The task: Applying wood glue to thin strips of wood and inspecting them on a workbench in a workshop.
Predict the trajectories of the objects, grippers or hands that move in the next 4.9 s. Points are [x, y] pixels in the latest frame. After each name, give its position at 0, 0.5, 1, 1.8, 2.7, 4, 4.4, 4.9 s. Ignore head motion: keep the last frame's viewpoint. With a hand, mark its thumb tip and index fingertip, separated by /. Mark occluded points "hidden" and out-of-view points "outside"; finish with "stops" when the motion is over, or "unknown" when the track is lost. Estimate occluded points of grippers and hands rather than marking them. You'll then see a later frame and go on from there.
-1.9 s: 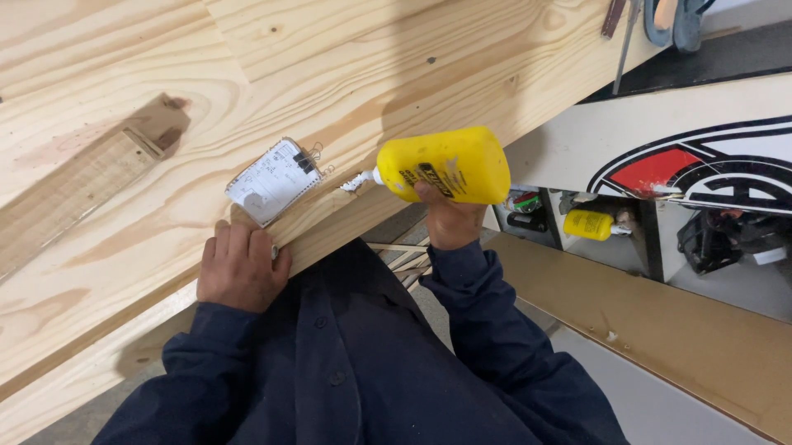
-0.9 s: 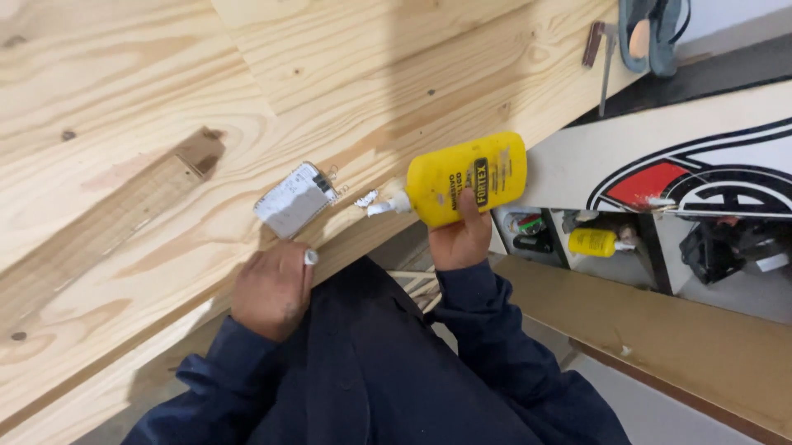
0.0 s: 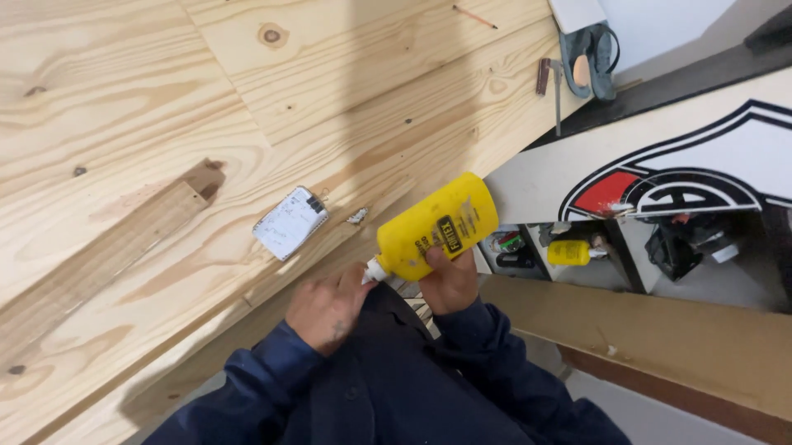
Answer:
yellow glue bottle: [436, 227] [472, 139] [472, 124] stops
small white glue cap: [368, 277] [453, 200] [461, 193] [475, 181] stops
long pale wood strip with a knot: [235, 303] [271, 281] [275, 282] [276, 280] [276, 283] [280, 285] stops
left hand: [375, 288]/[366, 274] [293, 286]/[268, 265] [287, 284]/[264, 271] [286, 284]/[267, 274] [285, 290]/[266, 273] [291, 283]/[270, 272] [285, 292]/[267, 274] [284, 293]/[267, 274]
right hand: [429, 248]/[441, 208] [479, 142]/[484, 140] [443, 179]/[445, 161] [367, 242]/[355, 227] [376, 235]/[360, 224] [386, 229]/[368, 223] [382, 231]/[365, 225] [383, 230]/[368, 218]

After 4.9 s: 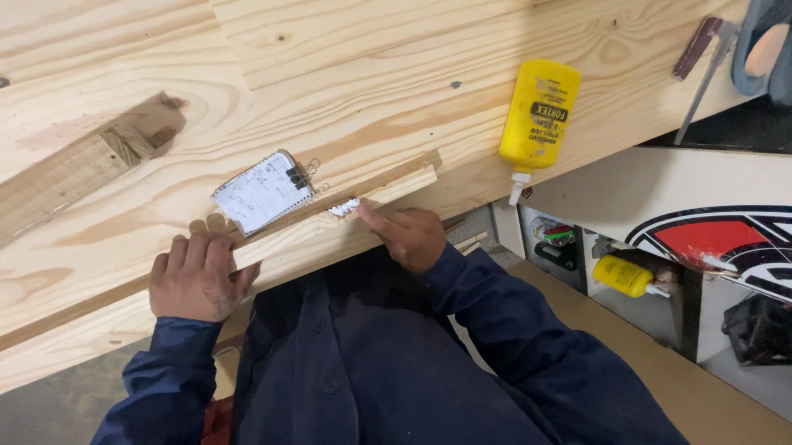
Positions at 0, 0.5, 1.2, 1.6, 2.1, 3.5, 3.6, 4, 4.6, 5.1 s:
right hand: [373, 228]/[356, 212] [363, 229]/[346, 215] [362, 230]/[346, 216] [354, 231]/[343, 220] [362, 228]/[345, 218] [381, 224]/[359, 211] [378, 227]/[359, 215] [375, 222]/[358, 209] [360, 250]/[354, 228] [337, 242]/[356, 203]

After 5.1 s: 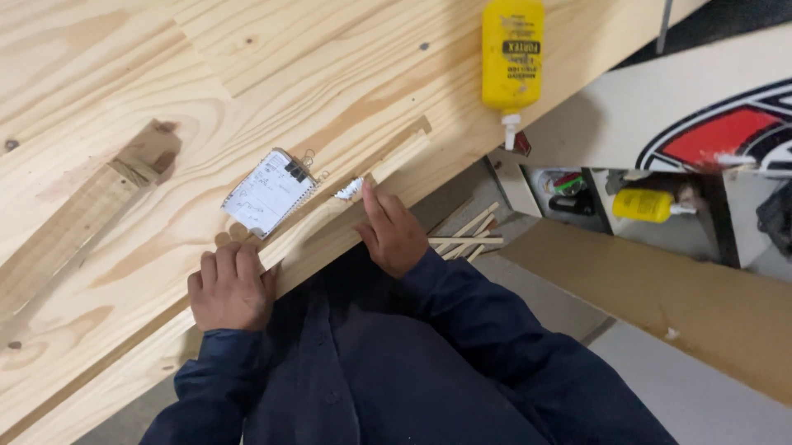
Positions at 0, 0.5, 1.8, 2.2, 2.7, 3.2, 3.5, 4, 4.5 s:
long pale wood strip with a knot: [266, 260] [252, 273] outside outside outside outside outside outside outside
left hand: [278, 262]/[251, 251] [259, 274]/[246, 262] outside unknown
right hand: [352, 225]/[361, 182] [355, 231]/[394, 180] outside outside outside outside outside outside [137, 433]/outside

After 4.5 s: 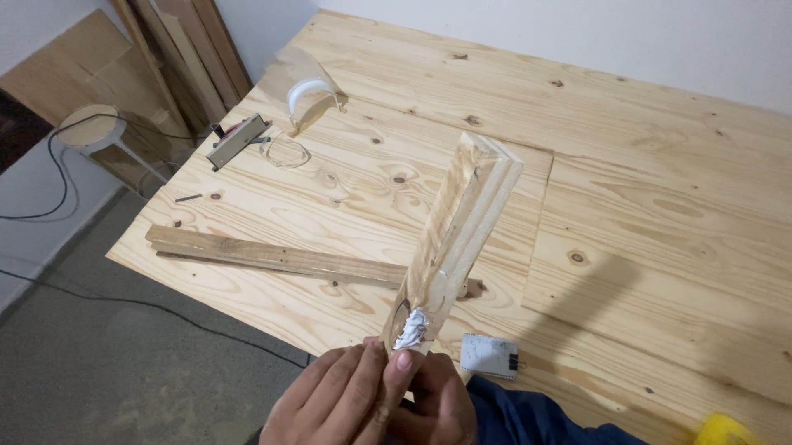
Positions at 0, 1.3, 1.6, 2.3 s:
long pale wood strip with a knot: [436, 266] [442, 255] [429, 261] [232, 260]
left hand: [400, 366]/[404, 353] [403, 345]/[403, 340] [398, 362]/[357, 301] [242, 401]/[227, 387]
right hand: [404, 361]/[390, 355] [394, 346]/[389, 348] [373, 389]/[368, 349] [241, 349]/[228, 326]

